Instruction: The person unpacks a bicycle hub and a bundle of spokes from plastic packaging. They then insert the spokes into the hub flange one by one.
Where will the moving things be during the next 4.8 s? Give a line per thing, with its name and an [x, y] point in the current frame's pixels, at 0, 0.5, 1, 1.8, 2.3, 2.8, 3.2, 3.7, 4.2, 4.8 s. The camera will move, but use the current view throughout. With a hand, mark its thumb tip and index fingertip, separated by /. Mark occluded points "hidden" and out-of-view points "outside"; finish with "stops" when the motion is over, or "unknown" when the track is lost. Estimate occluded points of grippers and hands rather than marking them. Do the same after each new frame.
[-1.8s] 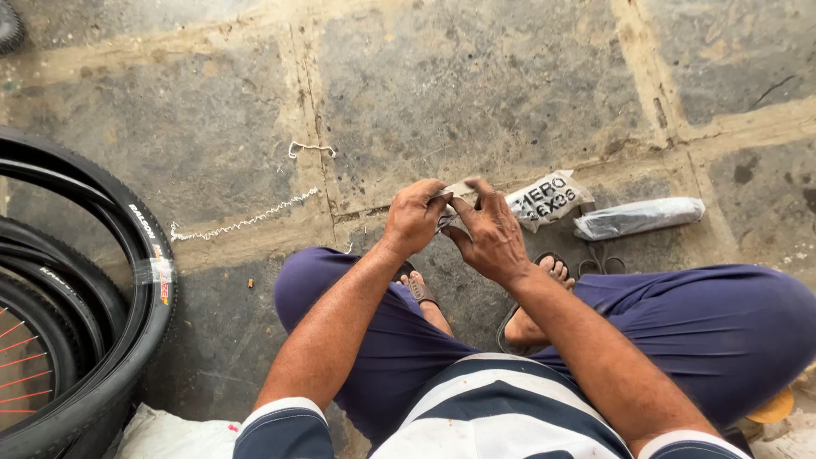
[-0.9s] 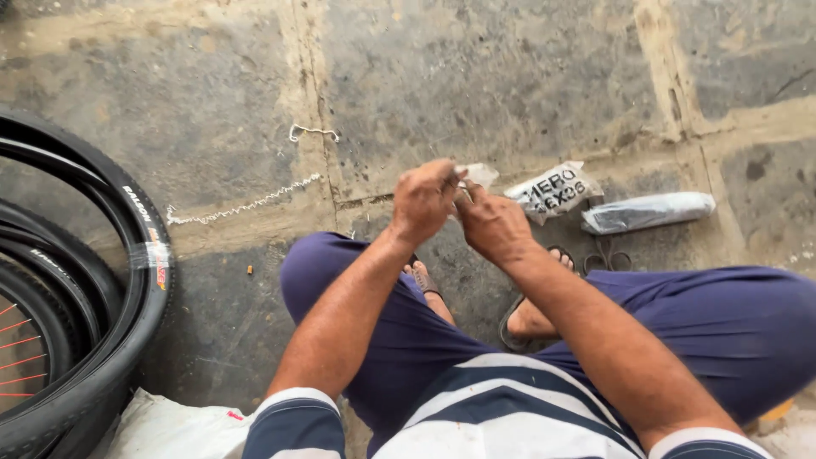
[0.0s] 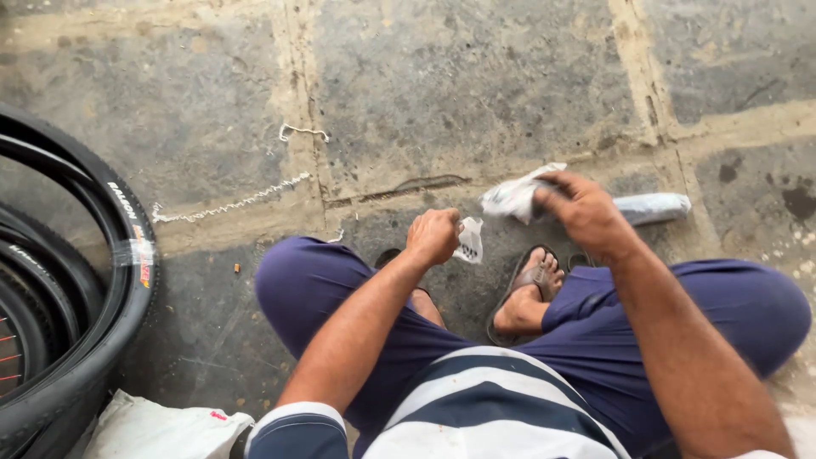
small black bicycle hub: [535, 194] [513, 203] [517, 200] [484, 214] [500, 243] [491, 219] [480, 206] [474, 199] [481, 204] [481, 242]
large black bicycle hub: [469, 240] [479, 263] stops
clear plastic hub wrapper: [516, 194] [515, 202] [509, 186] [475, 203] [499, 190] [419, 239] [453, 222] hidden hidden [445, 204]
clear plastic hub wrapper: [469, 242] [480, 261] stops
left hand: [464, 225]/[456, 225] [478, 192]/[481, 179] [513, 198]/[502, 199] [462, 179]/[464, 182] [528, 158]/[515, 157] [436, 203]/[432, 193] [476, 221]/[466, 211] [457, 210]/[456, 203] [464, 211]/[459, 210] [433, 175]/[431, 180]
right hand: [533, 192]/[527, 179] [532, 199]/[508, 192] [548, 189]/[485, 193] [484, 241]/[481, 193] [517, 202]/[475, 191] [487, 232]/[497, 211] [468, 236]/[480, 196] [478, 218]/[483, 196] [481, 219]/[484, 204] [488, 247]/[468, 226]

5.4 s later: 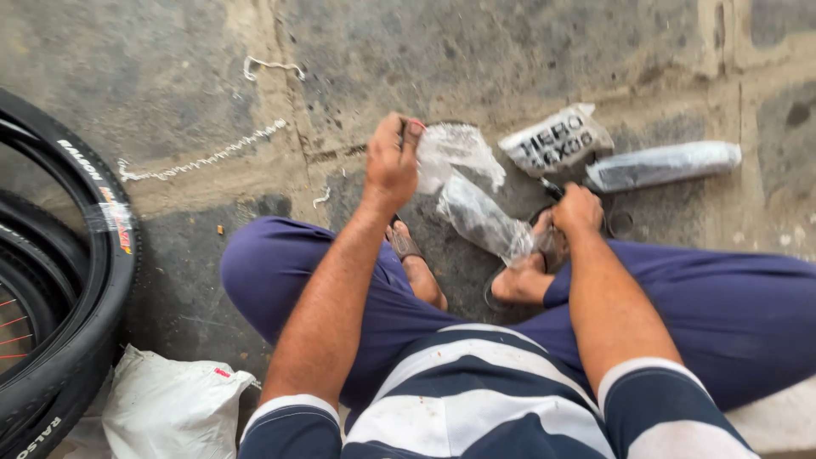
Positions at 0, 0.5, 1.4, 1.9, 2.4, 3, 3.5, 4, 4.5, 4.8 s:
small black bicycle hub: [558, 195] [581, 188] stops
large black bicycle hub: [482, 221] [482, 221] [482, 221] [482, 221] [479, 210] [450, 156] [493, 207] [528, 150] [520, 157] [512, 203]
clear plastic hub wrapper: [455, 153] [451, 144] [438, 117] [434, 161] hidden hidden hidden hidden hidden hidden
clear plastic hub wrapper: [482, 221] [482, 221] [482, 221] [482, 221] [474, 206] [500, 159] [496, 224] [525, 150] [521, 159] [509, 209]
left hand: [418, 121]/[416, 131] [433, 113]/[440, 121] [412, 103]/[439, 92] [435, 123]/[451, 111] [464, 170]/[437, 146] [452, 129]/[455, 129] [495, 215]/[494, 210] [462, 182]/[464, 144] [486, 181]/[488, 138] [504, 217]/[510, 207]
right hand: [548, 199]/[557, 176] [454, 153]/[452, 124] [431, 153]/[425, 128] [484, 190]/[502, 167] [468, 188]/[466, 181] [592, 128]/[554, 126] [510, 149]/[479, 155] [520, 163]/[575, 89] [612, 133]/[554, 119] [570, 137]/[501, 144]

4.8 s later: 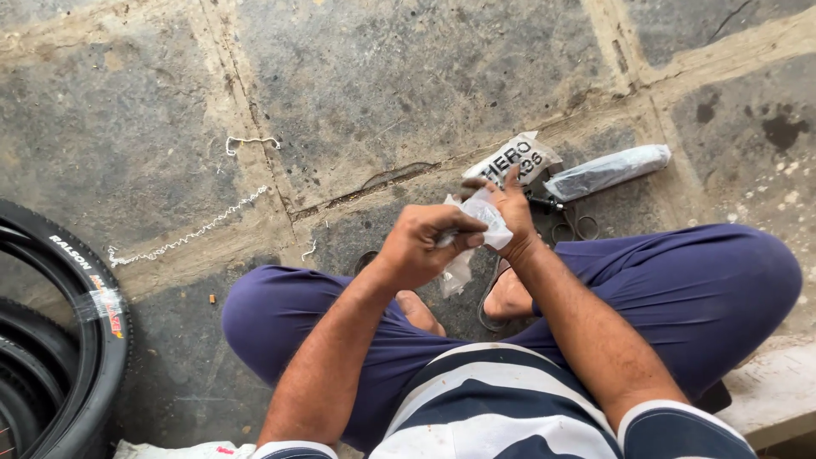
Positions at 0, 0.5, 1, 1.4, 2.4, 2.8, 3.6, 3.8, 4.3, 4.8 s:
large black bicycle hub: [479, 222] [495, 212] [501, 212] [482, 224] [468, 189] [463, 197] [452, 194] [456, 201] [485, 200] [480, 192]
clear plastic hub wrapper: [477, 226] [438, 199] [463, 225] [451, 265] [410, 191] [418, 190] [416, 182] [446, 245] [441, 208] [432, 231]
left hand: [476, 236]/[478, 226] [417, 186]/[411, 184] [462, 224]/[464, 202] [481, 228]/[475, 214] [459, 203]/[457, 187] [454, 206]/[447, 202] [444, 211]/[436, 204] [444, 210]/[434, 204] [432, 188]/[428, 193] [433, 190]/[441, 178]
right hand: [520, 161]/[463, 177] [492, 193]/[492, 135] [502, 175]/[495, 144] [485, 185]/[481, 158] [470, 213]/[469, 180] [464, 230]/[471, 187] [466, 209]/[470, 185] [458, 221]/[464, 187] [483, 219]/[482, 184] [480, 214]/[477, 193]

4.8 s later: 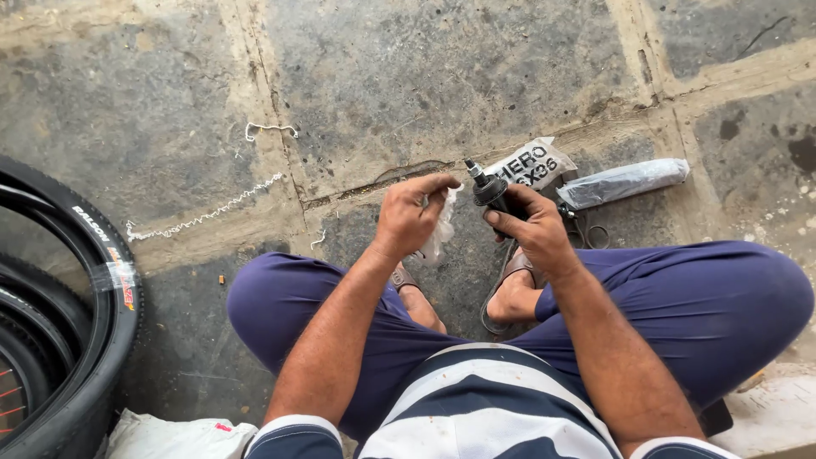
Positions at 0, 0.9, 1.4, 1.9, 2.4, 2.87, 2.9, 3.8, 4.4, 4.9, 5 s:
large black bicycle hub: [492, 194] [478, 201] [478, 196] [478, 198] [480, 204] [472, 218] [476, 220] hidden hidden hidden hidden
translucent printed plastic bag: hidden hidden hidden hidden hidden hidden hidden hidden [454, 195] [485, 216] [483, 214]
clear plastic hub wrapper: [441, 227] [425, 188] [433, 185] [432, 192] [436, 245] [386, 178] [381, 177] [439, 194] [399, 151] [374, 148] [370, 151]
left hand: [445, 188]/[454, 177] [461, 209]/[456, 204] [458, 201]/[457, 185] [462, 211]/[460, 192] [457, 208]/[455, 199] [389, 159]/[388, 158] [382, 160]/[379, 158] [398, 174]/[394, 152] [374, 162]/[371, 141] [349, 149]/[346, 130] [344, 150]/[338, 131]
right hand: [491, 215]/[489, 195] [472, 223]/[473, 210] [471, 217]/[473, 200] [469, 217]/[471, 205] [471, 224]/[474, 207] [465, 236]/[468, 219] [466, 237]/[471, 219] [510, 192]/[519, 174] [503, 199]/[492, 176] [545, 184]/[509, 177] [516, 216]/[504, 200]

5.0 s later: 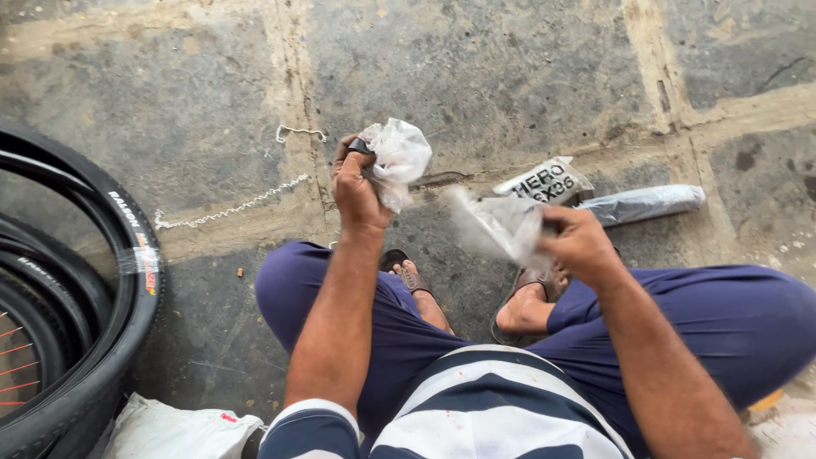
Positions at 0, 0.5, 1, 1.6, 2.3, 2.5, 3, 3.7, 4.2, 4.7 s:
translucent printed plastic bag: [500, 226] [483, 207] [490, 214] [474, 208] [458, 203] [447, 192] [467, 223] [474, 234] [468, 226] [434, 214]
clear plastic hub wrapper: [395, 158] [488, 267] [482, 251] [478, 250] [550, 216] [517, 232] hidden hidden hidden hidden
left hand: [371, 156]/[368, 137] [489, 238]/[492, 226] [467, 223]/[479, 217] [456, 206]/[475, 210] [460, 213]/[460, 196] [471, 230]/[463, 201] [470, 264]/[486, 217] [457, 257]/[469, 215] [454, 256]/[453, 210] [455, 254]/[456, 211]
right hand: [533, 229]/[521, 213] [499, 267]/[492, 216] [471, 288]/[475, 211] [468, 263]/[467, 222] [556, 220]/[550, 199] [512, 233]/[507, 217] [494, 241]/[495, 231] [490, 243]/[478, 229] [489, 248]/[482, 243] [461, 215]/[465, 202]

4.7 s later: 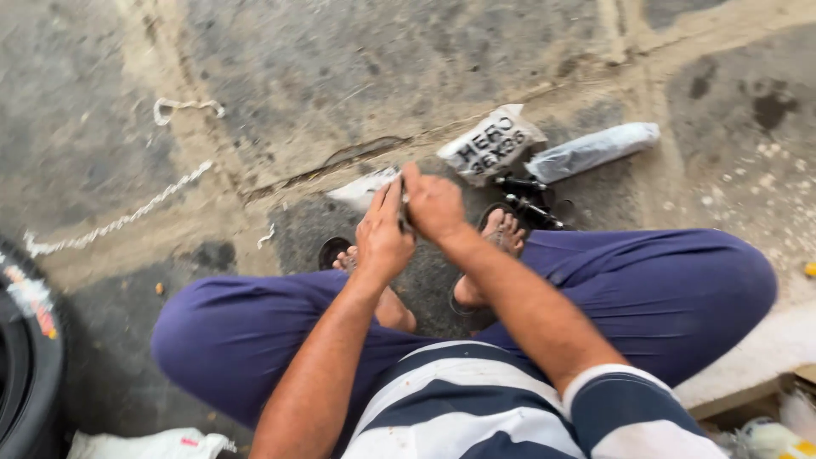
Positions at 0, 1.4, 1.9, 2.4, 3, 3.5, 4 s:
HERO 36x36 printed plastic bag: [491, 144] [456, 129] [433, 193] [396, 168] [440, 166] [464, 185] [441, 188]
translucent printed plastic bag: [372, 190] [426, 262] stops
left hand: [403, 224]/[398, 177] [431, 212]/[405, 175] [408, 152]/[415, 151] [327, 126]/[333, 112] [358, 123]/[369, 120] [431, 166]/[428, 161] [450, 190]/[450, 190]
right hand: [404, 180]/[407, 164] [470, 123]/[463, 122] [472, 129]/[465, 114] [463, 190]/[459, 165] [523, 143]/[516, 139] [481, 147]/[492, 141] [462, 179]/[475, 169]

